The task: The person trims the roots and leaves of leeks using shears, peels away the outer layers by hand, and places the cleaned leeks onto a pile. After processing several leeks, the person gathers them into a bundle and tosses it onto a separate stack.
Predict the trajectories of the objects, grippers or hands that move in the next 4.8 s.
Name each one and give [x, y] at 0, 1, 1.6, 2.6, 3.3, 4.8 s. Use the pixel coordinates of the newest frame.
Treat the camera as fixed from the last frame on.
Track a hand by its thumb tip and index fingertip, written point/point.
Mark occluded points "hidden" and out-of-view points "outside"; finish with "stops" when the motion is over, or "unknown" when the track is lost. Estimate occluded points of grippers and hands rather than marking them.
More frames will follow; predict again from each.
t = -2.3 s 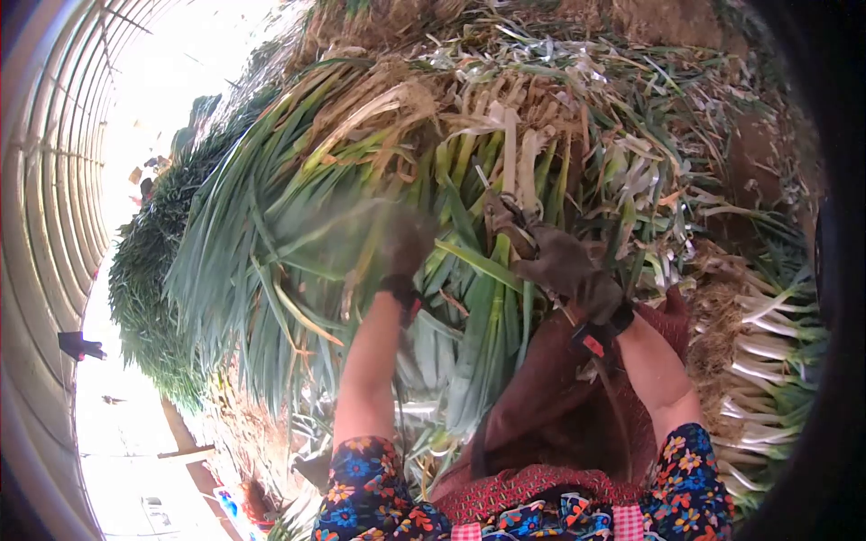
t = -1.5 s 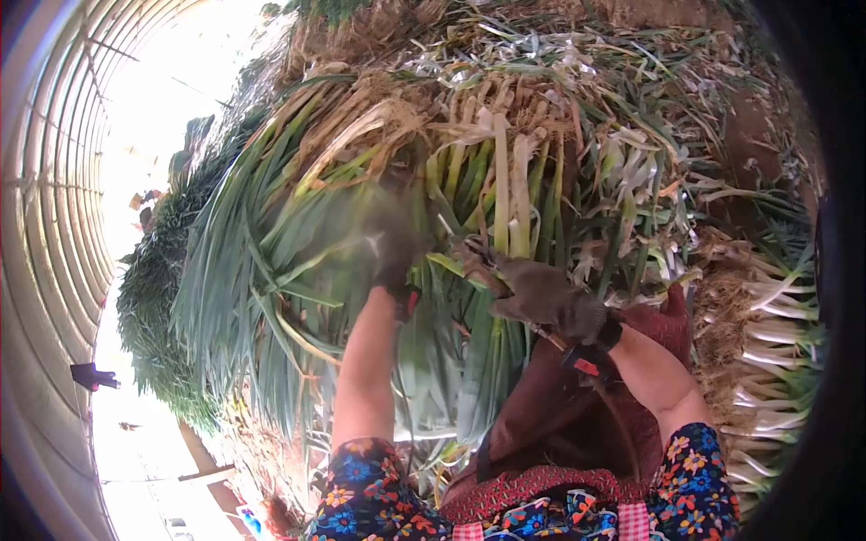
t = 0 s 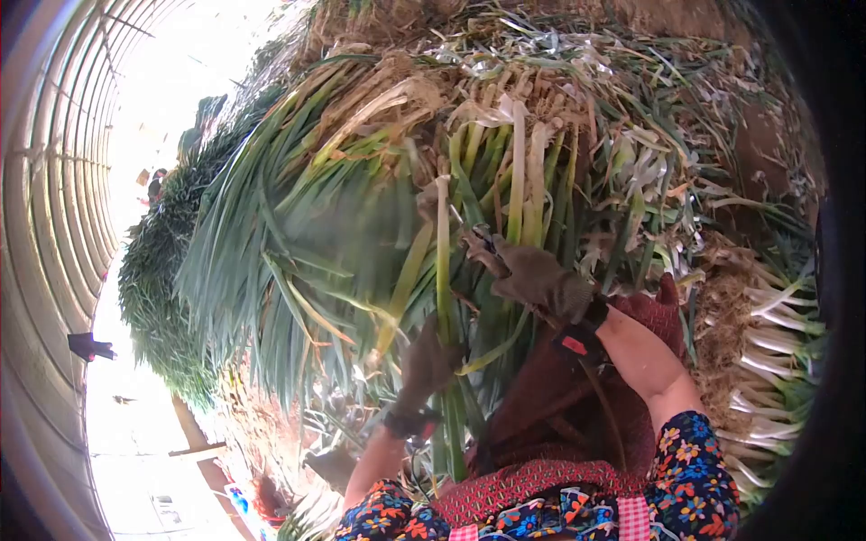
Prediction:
metal trimming tool with hose: [487, 253] [575, 173] [526, 265] [470, 349] [476, 347] [451, 285]
leek: [445, 325] [475, 245] [500, 247] stops
leek: hidden hidden hidden [414, 296] [414, 296] [417, 335]
left hand: [455, 346]/[437, 316] [487, 263]/[471, 229] [461, 235]/[458, 220] [423, 321]/[428, 307] [374, 257]/[383, 244] [429, 347]/[413, 329]
right hand: [495, 288]/[498, 240] [572, 210]/[568, 163] [532, 305]/[537, 262] [469, 400]/[468, 360] [467, 403]/[471, 357] [445, 312]/[442, 280]

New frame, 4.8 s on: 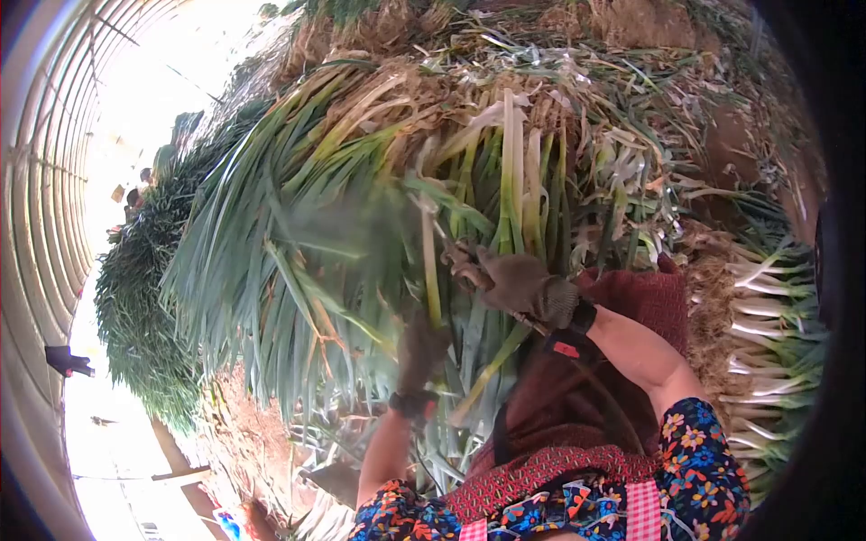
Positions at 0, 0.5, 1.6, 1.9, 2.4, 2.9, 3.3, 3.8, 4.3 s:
metal trimming tool with hose: [467, 266] [473, 267] [591, 362] [585, 364] [592, 366] stops
leek: [436, 318] [440, 330] [409, 144] [433, 195] [469, 256] [477, 224] hidden hidden hidden
bundle of leeks: hidden hidden hidden hidden hidden hidden [517, 228] [514, 239] [509, 249]
left hand: [447, 330]/[428, 315] [454, 345]/[437, 331] [397, 121]/[412, 125] [449, 199]/[446, 195] [485, 258]/[483, 255] [493, 231]/[488, 224] [523, 234]/[508, 219] [524, 236]/[514, 218] [509, 238]/[503, 233]
right hand: [475, 281]/[468, 253] [477, 296]/[474, 252] [602, 403]/[625, 338] [599, 398]/[617, 340] [532, 244]/[523, 216] [569, 59]/[568, 56] [548, 252]/[547, 244] [561, 234]/[554, 227] [546, 256]/[545, 252]

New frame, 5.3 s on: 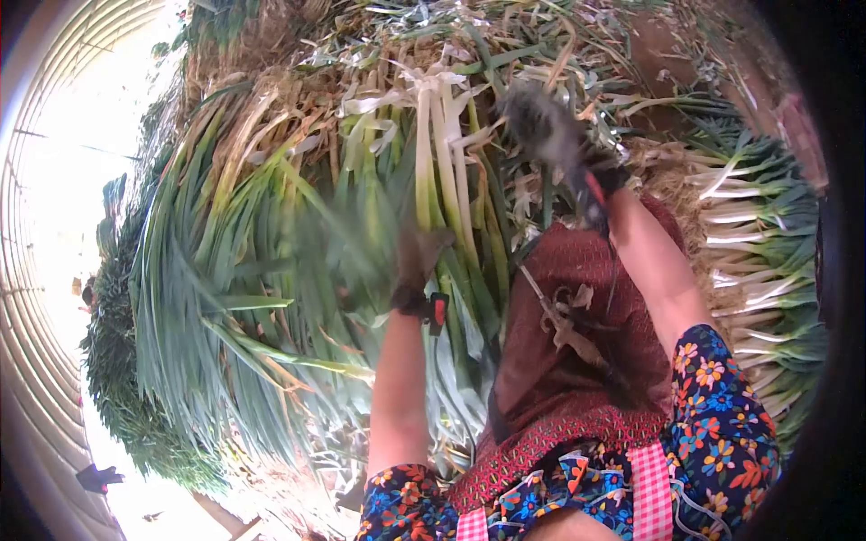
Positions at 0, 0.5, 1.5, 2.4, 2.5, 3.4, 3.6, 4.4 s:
bundle of leeks: [441, 237] [439, 238] [456, 297] [430, 378] [430, 392] [445, 416] [450, 448] [463, 422]
left hand: [443, 235]/[442, 226] [445, 230]/[436, 204] [439, 312]/[466, 284] [405, 427]/[438, 402] [408, 457]/[442, 421] [441, 462]/[455, 433] [450, 488]/[451, 457] [466, 453]/[467, 447]
right hand: [527, 92]/[514, 99] [451, 203]/[453, 209] [452, 249]/[444, 232] [516, 125]/[517, 119] [565, 61]/[567, 64] [511, 92]/[515, 81] [547, 18]/[561, 15] [551, 72]/[562, 59]

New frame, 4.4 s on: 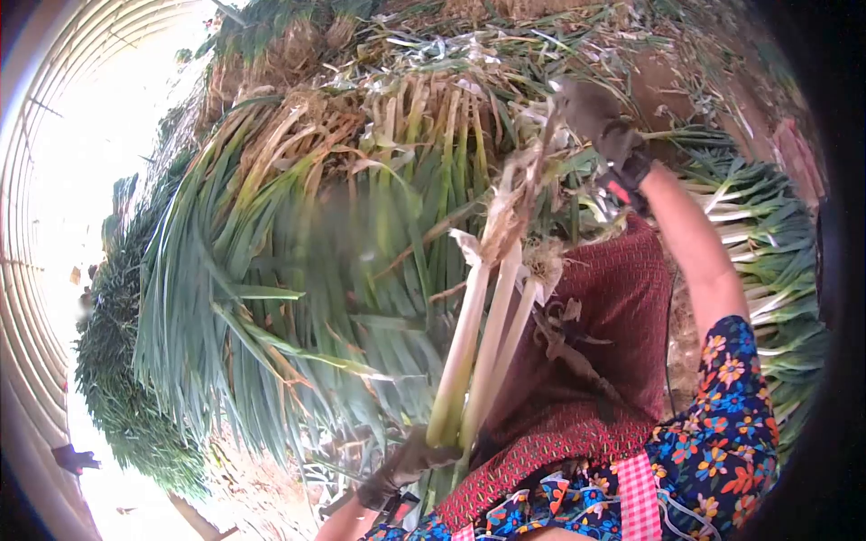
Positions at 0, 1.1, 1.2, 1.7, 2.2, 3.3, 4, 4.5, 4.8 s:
bundle of leeks: [457, 417] [467, 406] [470, 407] [452, 408] [452, 406] [498, 340] [750, 263] hidden [793, 332]
left hand: [459, 446]/[459, 443] [473, 436]/[470, 426] [477, 437]/[470, 425] [457, 437]/[459, 434] [427, 439]/[452, 438] [448, 360]/[455, 359] [557, 258]/[537, 216] [515, 300]/[505, 257] [500, 290]/[497, 272]
right hand: [545, 102]/[556, 91] [518, 190]/[538, 195] [509, 210]/[531, 213] [572, 141]/[577, 126] [553, 146]/[552, 140] [517, 289]/[504, 273] [714, 231]/[725, 211] unknown

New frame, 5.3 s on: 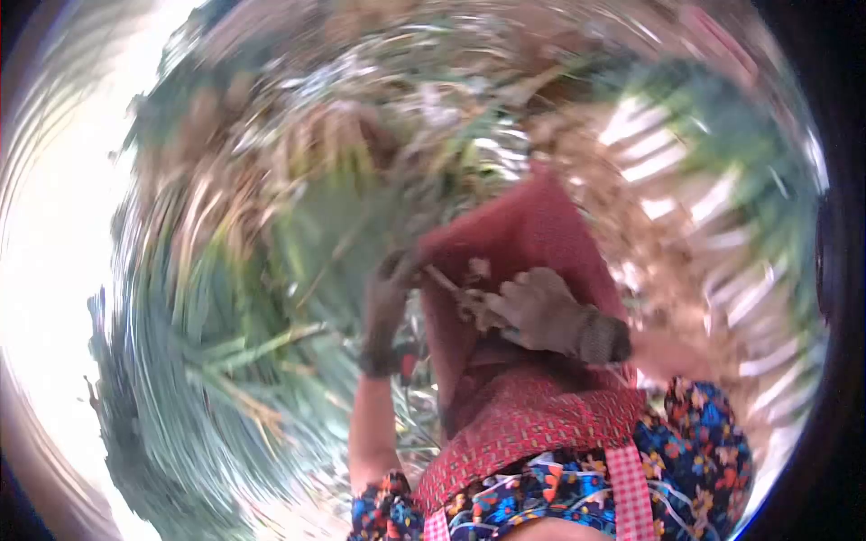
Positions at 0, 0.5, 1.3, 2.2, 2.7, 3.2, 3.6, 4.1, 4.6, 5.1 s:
metal trimming tool with hose: [484, 308] [452, 267] [435, 201] [436, 213] [416, 218] [417, 220] [395, 237] [380, 319] [364, 334] [315, 268]
leek: hidden hidden hidden hidden [200, 272] [230, 267] [238, 279] [321, 340] [327, 356] [335, 351]
left hand: [413, 257]/[418, 251] [407, 288]/[407, 263] [225, 363]/[178, 371] [280, 347]/[265, 340] [361, 332]/[344, 325] [232, 251]/[218, 264] [258, 290]/[244, 292] [340, 344]/[304, 338] [345, 360]/[314, 354] [354, 361]/[326, 356]
right hand: [505, 332]/[493, 303] [454, 325]/[430, 263] [441, 254]/[427, 224] [431, 253]/[421, 231] [417, 262]/[414, 249] [426, 266]/[414, 235] [409, 288]/[380, 224] [404, 353]/[368, 301] [383, 357]/[340, 318] [316, 286]/[313, 251]

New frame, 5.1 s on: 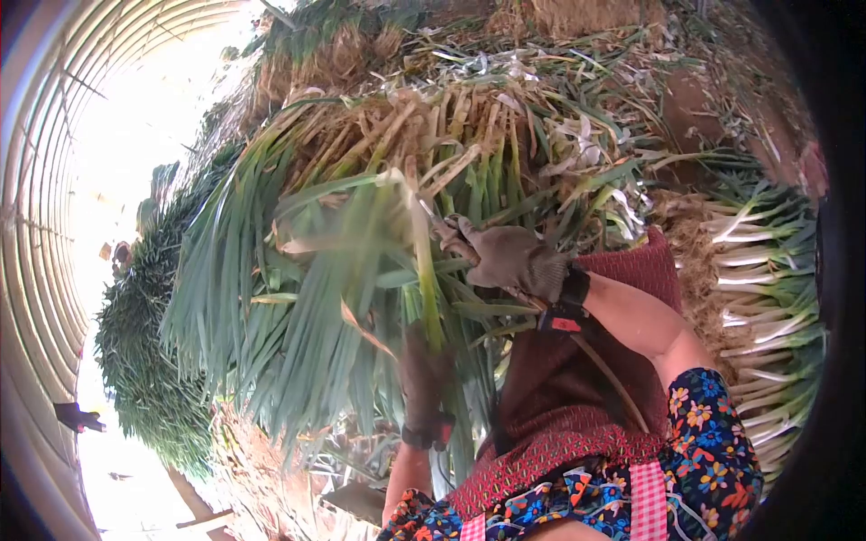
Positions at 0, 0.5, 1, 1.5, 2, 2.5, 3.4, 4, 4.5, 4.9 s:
metal trimming tool with hose: [456, 241] [458, 210] [529, 193] [512, 280] [458, 248] [457, 259] [475, 235] [473, 229] [444, 212] [453, 198]
leek: [434, 325] [432, 327] [396, 214] [487, 262] stops
leek: hidden hidden hidden [378, 215] [369, 216] [395, 230] [398, 234] [408, 276] [406, 296] [397, 278]
left hand: [450, 342]/[421, 326] [449, 346]/[430, 324] [416, 233]/[398, 197] [424, 261]/[412, 243] [370, 196]/[362, 188] [406, 221]/[400, 214] [392, 202]/[380, 193] [420, 275]/[402, 266] [419, 299]/[407, 289] [410, 274]/[413, 263]
right hand: [467, 258]/[472, 225] [464, 241]/[467, 193] [550, 262]/[539, 176] [535, 319]/[523, 276] [481, 291]/[464, 232] [481, 289]/[476, 243] [491, 277]/[480, 219] [486, 269]/[481, 206] [442, 240]/[455, 195] [465, 236]/[464, 182]

